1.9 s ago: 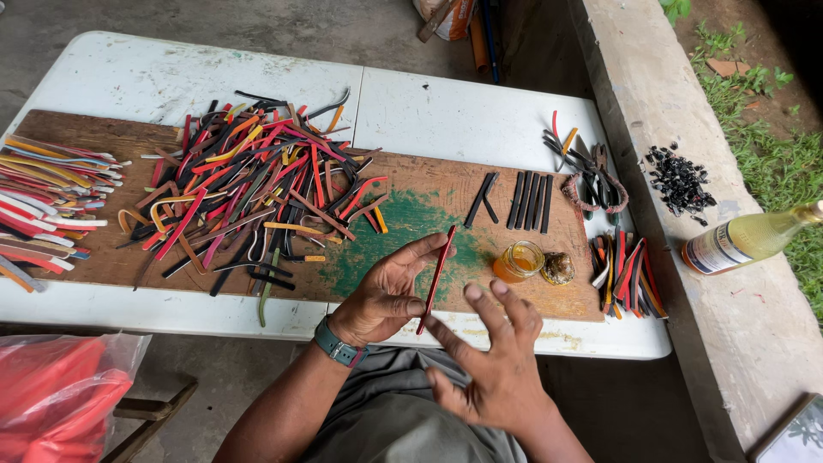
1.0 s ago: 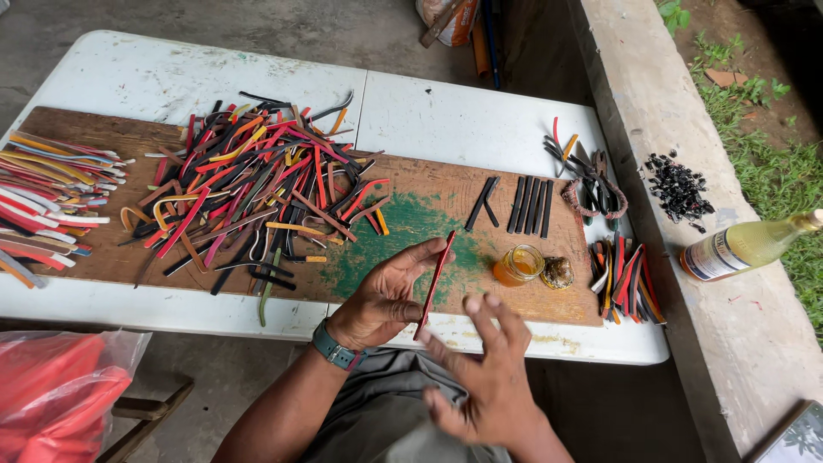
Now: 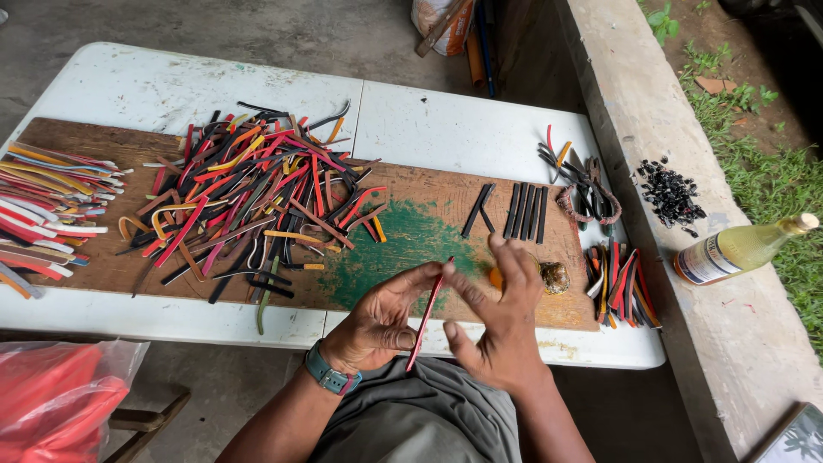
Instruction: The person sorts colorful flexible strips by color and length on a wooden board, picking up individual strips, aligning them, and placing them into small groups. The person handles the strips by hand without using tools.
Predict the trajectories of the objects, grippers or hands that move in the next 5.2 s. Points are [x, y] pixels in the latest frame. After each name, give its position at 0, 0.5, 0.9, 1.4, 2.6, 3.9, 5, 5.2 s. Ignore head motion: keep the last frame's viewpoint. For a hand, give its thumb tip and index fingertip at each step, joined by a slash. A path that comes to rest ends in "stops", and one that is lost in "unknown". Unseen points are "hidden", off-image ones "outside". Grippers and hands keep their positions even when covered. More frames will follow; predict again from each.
short red strip: [428, 313] [445, 298] [465, 285] stops
olive green strip: [266, 296] [266, 296] [266, 296] [266, 296] [266, 296] [285, 264] [376, 262] [385, 273]
left hand: [412, 345]/[439, 265] [440, 325]/[443, 262] [464, 304]/[467, 257] [416, 297]/[425, 266] [482, 320]/[494, 309] [291, 271]/[289, 250] [371, 275]/[376, 250] [385, 279]/[390, 246]
right hand: [441, 331]/[445, 281] [504, 320]/[507, 273] [543, 325]/[554, 289] [551, 328]/[563, 296] [504, 275]/[534, 219] [447, 329]/[452, 320] [508, 298]/[517, 269] [509, 299]/[519, 265]

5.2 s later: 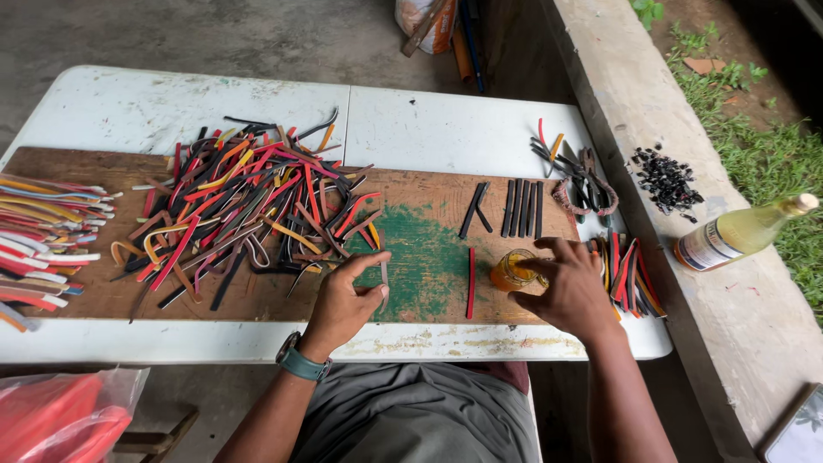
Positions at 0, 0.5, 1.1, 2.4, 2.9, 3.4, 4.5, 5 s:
olive green strip: [385, 283] [382, 280] [415, 317] [421, 333] [416, 317] [414, 301] [417, 313] [419, 293]
left hand: [385, 287]/[388, 253] [383, 291]/[388, 263] [408, 310]/[412, 279] [413, 334]/[430, 284] [407, 319]/[414, 285] [403, 318]/[412, 277] [408, 316]/[422, 267] [407, 324]/[422, 269]
right hand: [512, 297]/[519, 262] [523, 304]/[528, 271] [485, 354]/[466, 296] [449, 369]/[436, 311] [523, 290]/[528, 267] [521, 285]/[524, 268] [440, 384]/[425, 334] [433, 374]/[424, 312]

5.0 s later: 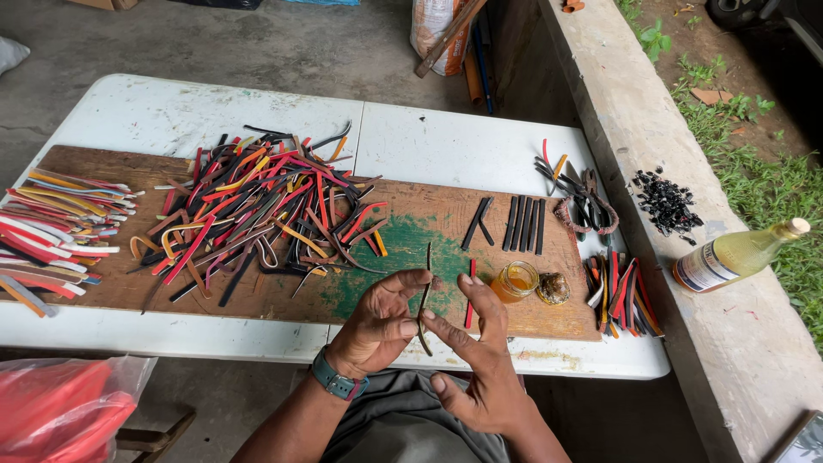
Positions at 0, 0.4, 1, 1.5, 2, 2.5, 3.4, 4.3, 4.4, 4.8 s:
olive green strip: [424, 298] [426, 294] [425, 293] [425, 290] [462, 289] stops
small glass jar of amber glue: [514, 282] [514, 282] [514, 282] [514, 282] [514, 282] [514, 282] [514, 282] [555, 295] [553, 283] [553, 283]
glue-crusted jar lid: [552, 288] [552, 288] [552, 288] [552, 288] hidden hidden hidden [580, 305] [581, 291] [581, 291]
left hand: [412, 327]/[428, 276] [414, 334]/[432, 268] [410, 332]/[431, 268] [412, 331]/[430, 267] [452, 315]/[466, 274] [458, 316]/[470, 272] [417, 322]/[418, 301] [399, 336]/[407, 332] [380, 318]/[378, 306] [375, 272]/[378, 265]
right hand: [434, 377]/[428, 317] [436, 379]/[433, 324] [430, 394]/[428, 343] [434, 404]/[430, 349] [517, 277]/[531, 229] [474, 254]/[454, 228] [513, 271]/[549, 199] [540, 318]/[595, 270] [551, 322]/[610, 280] [564, 314]/[610, 290]

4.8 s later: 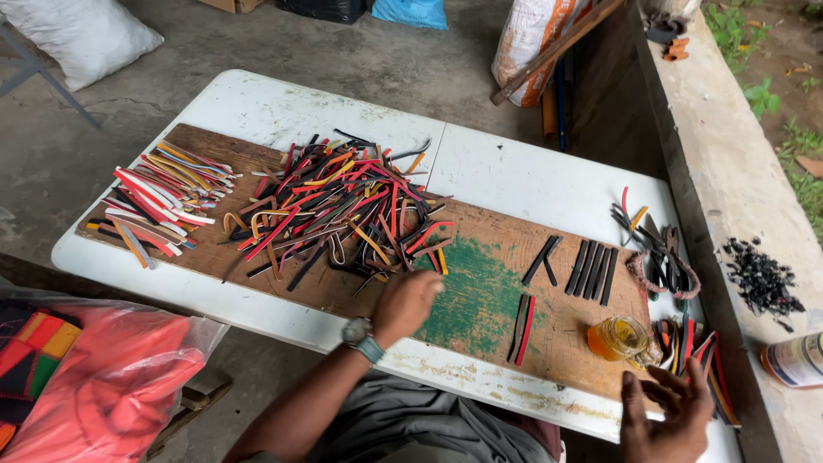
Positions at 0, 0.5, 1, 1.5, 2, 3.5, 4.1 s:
yellow strip: [441, 260] [464, 253] [444, 261] [445, 318] [458, 325] [486, 366] [482, 363]
left hand: [437, 285]/[441, 279] [463, 260]/[456, 253] [437, 268]/[430, 263] [459, 323]/[446, 313] [460, 324]/[465, 310] [484, 353]/[509, 316] [483, 351]/[507, 314]
right hand: [630, 377]/[690, 365] [602, 373]/[643, 350] [606, 367]/[629, 336] [605, 367]/[632, 339] [620, 386]/[654, 333] [531, 390]/[535, 323] [517, 392]/[530, 337]

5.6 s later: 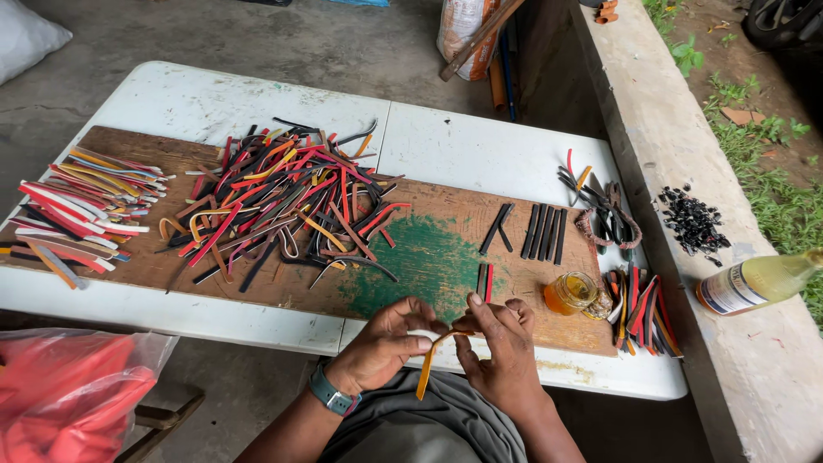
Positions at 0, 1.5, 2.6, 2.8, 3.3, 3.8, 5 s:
yellow strip: [432, 347] [447, 312] [448, 300] [450, 291] [449, 292] [445, 290] [472, 292]
left hand: [427, 344]/[432, 319] [434, 332]/[445, 290] [437, 332]/[446, 269] [441, 326]/[449, 262] [436, 333]/[446, 261] [432, 328]/[446, 258] [465, 313]/[477, 277]
right hand: [457, 334]/[472, 294] [483, 365]/[490, 310] [471, 373]/[453, 316] [464, 372]/[453, 314] [460, 382]/[448, 328] [457, 414]/[444, 365] [496, 295]/[505, 237]

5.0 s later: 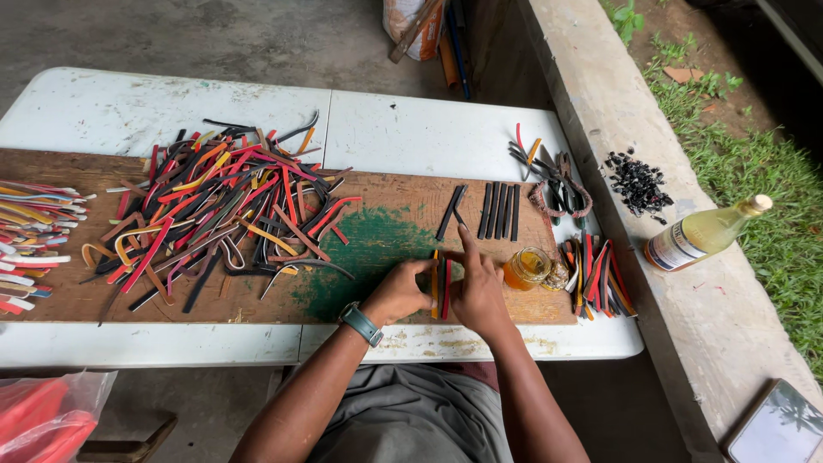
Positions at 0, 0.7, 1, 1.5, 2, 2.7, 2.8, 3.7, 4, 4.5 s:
long curved red strip: [331, 211] [331, 211] [331, 211] [359, 197] [337, 184] [387, 273] [388, 288] [408, 327] [414, 330] [417, 333]
left hand: [431, 305]/[441, 268] [428, 310]/[416, 265] [356, 243]/[358, 238] [346, 200]/[353, 195] [330, 164]/[328, 158] [385, 285]/[400, 268] [391, 285]/[403, 270] [414, 305]/[423, 287] stops
right hand: [459, 285]/[463, 226] [451, 258]/[438, 212] [497, 285]/[499, 249] [526, 295]/[535, 267] [520, 294]/[531, 268] [518, 318]/[524, 279] [502, 337]/[500, 287] [466, 338]/[447, 282] [458, 342]/[449, 288] [449, 354]/[441, 304]

